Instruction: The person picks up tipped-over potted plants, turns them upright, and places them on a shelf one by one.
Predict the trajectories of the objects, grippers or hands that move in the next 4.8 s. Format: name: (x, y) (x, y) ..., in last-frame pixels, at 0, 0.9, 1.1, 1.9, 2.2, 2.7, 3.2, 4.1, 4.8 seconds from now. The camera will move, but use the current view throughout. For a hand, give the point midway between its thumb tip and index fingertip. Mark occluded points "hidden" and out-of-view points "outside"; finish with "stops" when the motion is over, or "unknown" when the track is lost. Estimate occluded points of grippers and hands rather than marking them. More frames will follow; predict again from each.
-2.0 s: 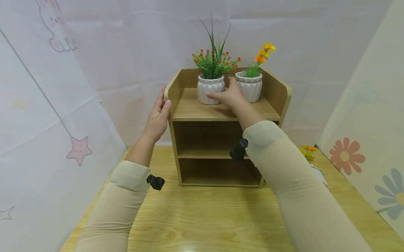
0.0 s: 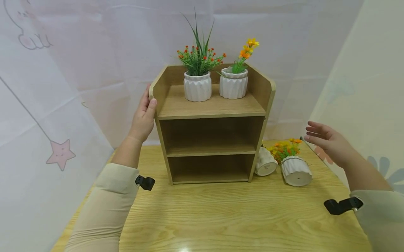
white ribbed pot with yellow and orange flowers and twine: (295, 168) (295, 168) (298, 169) (297, 168) (295, 168) (300, 166) (304, 167) (307, 174) (303, 175)
right hand: (312, 129) (310, 159) (308, 161) (305, 162) (304, 163) (310, 164) (313, 170) (313, 178) (306, 179)

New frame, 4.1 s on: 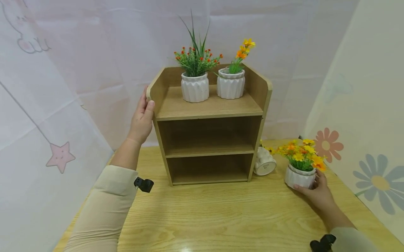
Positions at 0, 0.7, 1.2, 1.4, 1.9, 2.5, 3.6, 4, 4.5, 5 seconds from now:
white ribbed pot with yellow and orange flowers and twine: (300, 172) (298, 173) (297, 173) (296, 173) (294, 174) (297, 173) (327, 123) (326, 87) (310, 64) (269, 55)
right hand: (311, 177) (304, 178) (308, 176) (308, 177) (306, 177) (306, 173) (335, 121) (336, 86) (319, 59) (278, 48)

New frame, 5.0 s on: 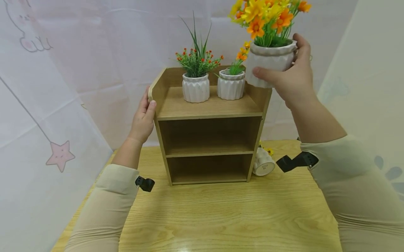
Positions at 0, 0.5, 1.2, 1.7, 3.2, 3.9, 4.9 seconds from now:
white ribbed pot with yellow and orange flowers and twine: (270, 57) (243, 69) (235, 88) stops
right hand: (279, 51) (252, 63) (241, 84) (240, 85) (241, 84) (248, 89) (283, 98)

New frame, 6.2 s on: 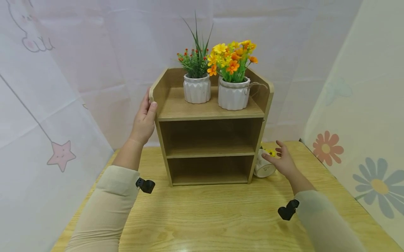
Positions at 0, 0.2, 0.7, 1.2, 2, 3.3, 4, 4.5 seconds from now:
cream bubble-textured pot with yellow flowers: (264, 164) (264, 164) (264, 162) (264, 162) (269, 166) stops
right hand: (275, 147) (271, 151) (268, 156) (268, 158) (279, 168) (278, 177) (279, 171) (278, 169)

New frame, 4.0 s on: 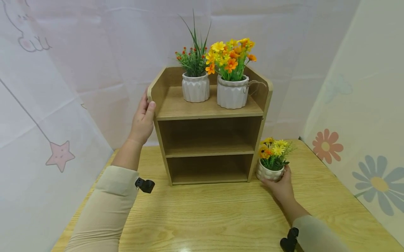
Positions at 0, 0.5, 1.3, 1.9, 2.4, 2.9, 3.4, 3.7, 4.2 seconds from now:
cream bubble-textured pot with yellow flowers: (271, 168) (270, 167) (288, 150) (301, 126) (310, 111) (311, 92) (300, 68) (281, 59) (241, 59)
right hand: (278, 170) (277, 168) (300, 150) (313, 124) (322, 107) (323, 88) (311, 63) (292, 54) (254, 51)

